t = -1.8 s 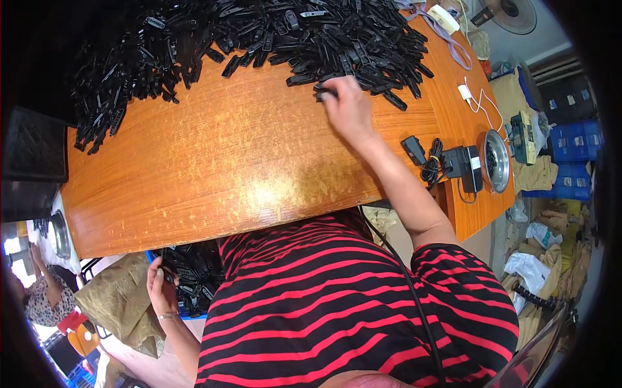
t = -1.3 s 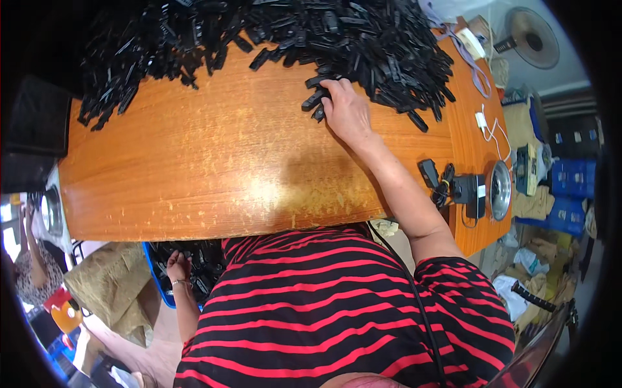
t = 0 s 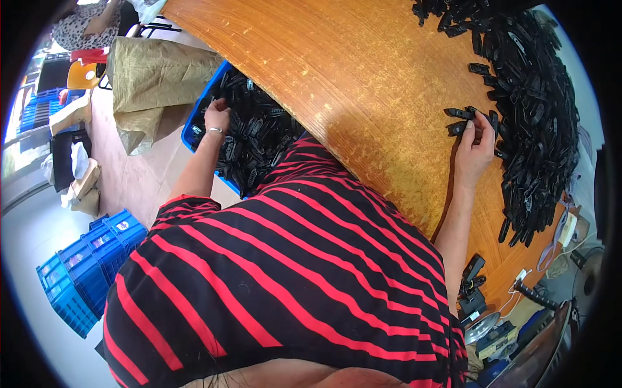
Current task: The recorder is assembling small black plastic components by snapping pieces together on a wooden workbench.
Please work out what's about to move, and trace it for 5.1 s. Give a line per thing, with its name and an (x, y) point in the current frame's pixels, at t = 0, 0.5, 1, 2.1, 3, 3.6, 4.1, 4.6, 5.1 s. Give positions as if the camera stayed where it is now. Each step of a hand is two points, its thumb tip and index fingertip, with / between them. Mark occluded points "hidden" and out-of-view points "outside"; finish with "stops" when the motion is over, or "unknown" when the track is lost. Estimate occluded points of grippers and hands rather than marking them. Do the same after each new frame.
left hand: (231, 108)/(225, 98) (293, 138)/(298, 115) (276, 108)/(278, 102) (417, 39)/(428, 24) (285, 85)/(292, 68) (270, 122)/(249, 106) (286, 100)/(273, 87) (273, 82)/(263, 68) unknown
right hand: (472, 120)/(477, 111) (475, 119)/(479, 110) (472, 122)/(476, 114) (447, 104)/(456, 93) (464, 106)/(465, 95) (474, 110)/(475, 99) (479, 113)/(480, 102) (482, 119)/(483, 106) (477, 118)/(476, 104)

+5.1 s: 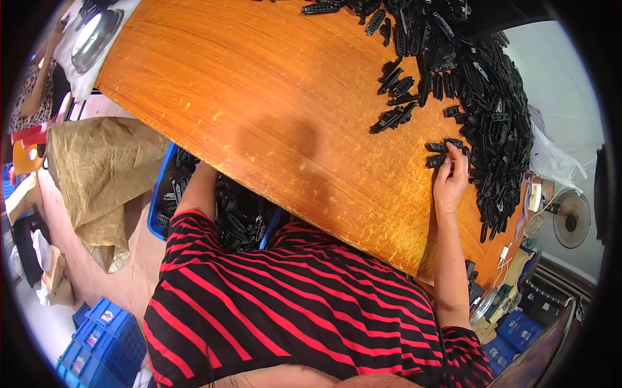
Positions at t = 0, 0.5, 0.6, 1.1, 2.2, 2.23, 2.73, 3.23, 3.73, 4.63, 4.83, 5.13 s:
black plastic base piece: (434, 161) (434, 161) (434, 161) (434, 161) (434, 161) (434, 161) (428, 155) (415, 161) (403, 174) (400, 175) stops
black slotted plastic insert: hidden hidden hidden hidden hidden hidden (372, 106) (365, 110) (395, 150) (399, 169) (396, 168) (393, 168)
right hand: (451, 157)/(449, 144) (451, 156)/(450, 142) (450, 155)/(449, 140) (451, 148)/(451, 135) (442, 144)/(446, 134) (441, 144)/(445, 134) (426, 152)/(432, 144) (411, 163)/(416, 155) (416, 166)/(420, 161) (409, 175)/(411, 176) (406, 176)/(409, 180) (400, 174)/(406, 179)

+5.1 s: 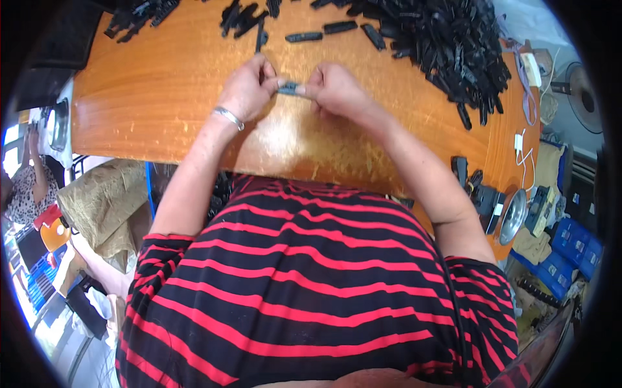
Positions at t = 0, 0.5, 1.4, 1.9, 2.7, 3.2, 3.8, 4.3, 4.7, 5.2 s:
black plastic base piece: (290, 89) (285, 106) stops
black plastic base piece: (303, 37) (301, 37) (291, 78) (290, 81) (290, 93) stops
black plastic base piece: (339, 27) (339, 27) (339, 27) (339, 27) (339, 27) (311, 43) (290, 57) stops
black slotted plastic insert: (260, 36) (261, 30) (278, 48) (291, 74) (290, 88) hidden hidden hidden hidden hidden
black slotted plastic insert: hidden hidden hidden (252, 25) (252, 25) (258, 27) (288, 43) (293, 54) stops
left hand: (283, 80)/(267, 79) (268, 36)/(249, 29) (285, 55)/(274, 39) (280, 65)/(275, 68) (275, 70)/(264, 73) (249, 32)/(241, 30) (276, 43)/(274, 46) (284, 50)/(275, 52) (282, 51)/(270, 53) (284, 49)/(270, 53)
right hand: (297, 89)/(313, 90) (311, 44)/(316, 34) (297, 42)/(308, 33) (304, 70)/(310, 74) (305, 86)/(317, 87) (314, 49)/(321, 38) (298, 34)/(303, 32) (302, 48)/(309, 52) (302, 50)/(314, 56) (297, 48)/(309, 51)

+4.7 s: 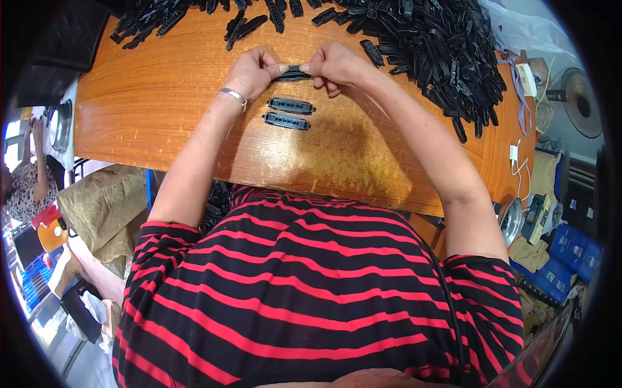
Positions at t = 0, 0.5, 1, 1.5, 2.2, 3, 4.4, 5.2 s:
black plastic base piece: (293, 76) (290, 75) (292, 75) (293, 96) stops
black plastic base piece: (371, 52) (371, 52) (371, 52) (362, 46) (294, 68) (299, 71) (301, 85) (301, 85)
black plastic base piece: hidden hidden (323, 18) (323, 18) (323, 18) (323, 18) (320, 22) (291, 50)
black slotted plastic insert: (251, 27) (251, 27) (251, 27) (251, 26) (266, 37) (300, 63) hidden hidden
black slotted plastic insert: hidden hidden hidden hidden (279, 23) (279, 23) (285, 26) (290, 34)
left hand: (283, 66)/(272, 68) (285, 64)/(272, 68) (283, 69)/(271, 70) (247, 33)/(240, 23) (261, 45)/(253, 41) (291, 53)/(288, 52) (271, 26)/(282, 13) (294, 36)/(288, 32)
right hand: (302, 65)/(314, 72) (298, 64)/(309, 67) (300, 72)/(313, 80) (360, 51)/(366, 38) (304, 70)/(310, 62) (313, 62)/(317, 65) (329, 20)/(326, 15) (302, 24)/(303, 27)

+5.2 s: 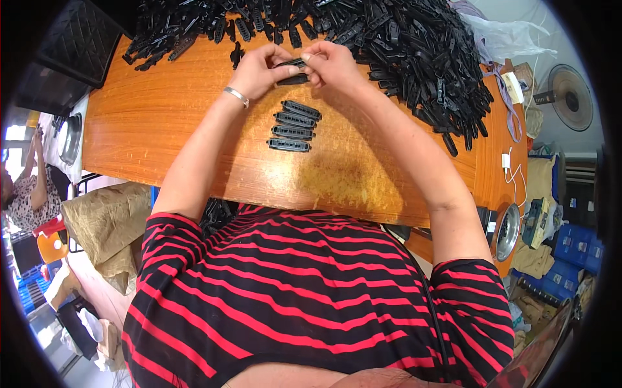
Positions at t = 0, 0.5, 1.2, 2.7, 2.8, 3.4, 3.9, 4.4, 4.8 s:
black plastic base piece: (293, 80) (293, 79) (294, 81) (296, 100) stops
black plastic base piece: hidden hidden hidden hidden hidden (292, 74) (292, 74) (292, 76) (292, 90)
black slotted plastic insert: (292, 64) (293, 74) (294, 76) hidden hidden hidden hidden hidden hidden
black slotted plastic insert: hidden hidden hidden (285, 62) (285, 62) (291, 65) (294, 69) (292, 71) (291, 86)
left hand: (296, 66)/(289, 62) (287, 69)/(281, 70) (287, 72)/(276, 74) (286, 57)/(275, 57) (286, 55)/(277, 55) (280, 56)/(278, 54) (286, 63)/(281, 64) (286, 69)/(271, 70) (281, 79)/(272, 83)
right hand: (302, 55)/(303, 57) (301, 70)/(306, 74) (298, 76)/(313, 89) (278, 74)/(285, 55) (279, 71)/(286, 53) (300, 57)/(299, 60) (300, 62)/(303, 65) (297, 69)/(308, 71) (302, 81)/(310, 85)

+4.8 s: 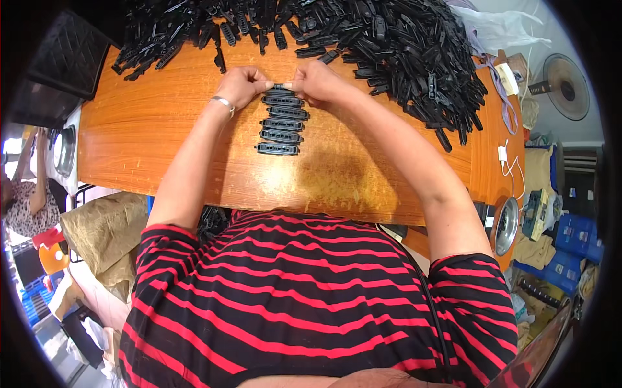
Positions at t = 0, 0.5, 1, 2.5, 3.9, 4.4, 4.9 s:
black plastic base piece: (328, 57) (326, 64) (287, 66) (284, 74) (286, 83) stops
black plastic base piece: hidden hidden hidden (313, 51) (284, 66) stops
black slotted plastic insert: (220, 60) (222, 53) (229, 54) (284, 69) hidden hidden hidden
black slotted plastic insert: hidden hidden hidden hidden (262, 39) (272, 49) (282, 58)
left hand: (269, 81)/(261, 84) (231, 57)/(217, 47) (227, 59)/(221, 53) (278, 60)/(271, 62) (261, 47)/(251, 44) (257, 53)/(251, 51) (274, 54)/(270, 53)
right hand: (290, 82)/(298, 85) (334, 68)/(332, 55) (289, 60)/(291, 66) (291, 67)/(301, 72) (289, 71)/(293, 66) (280, 34)/(283, 41) (290, 51)/(294, 53)

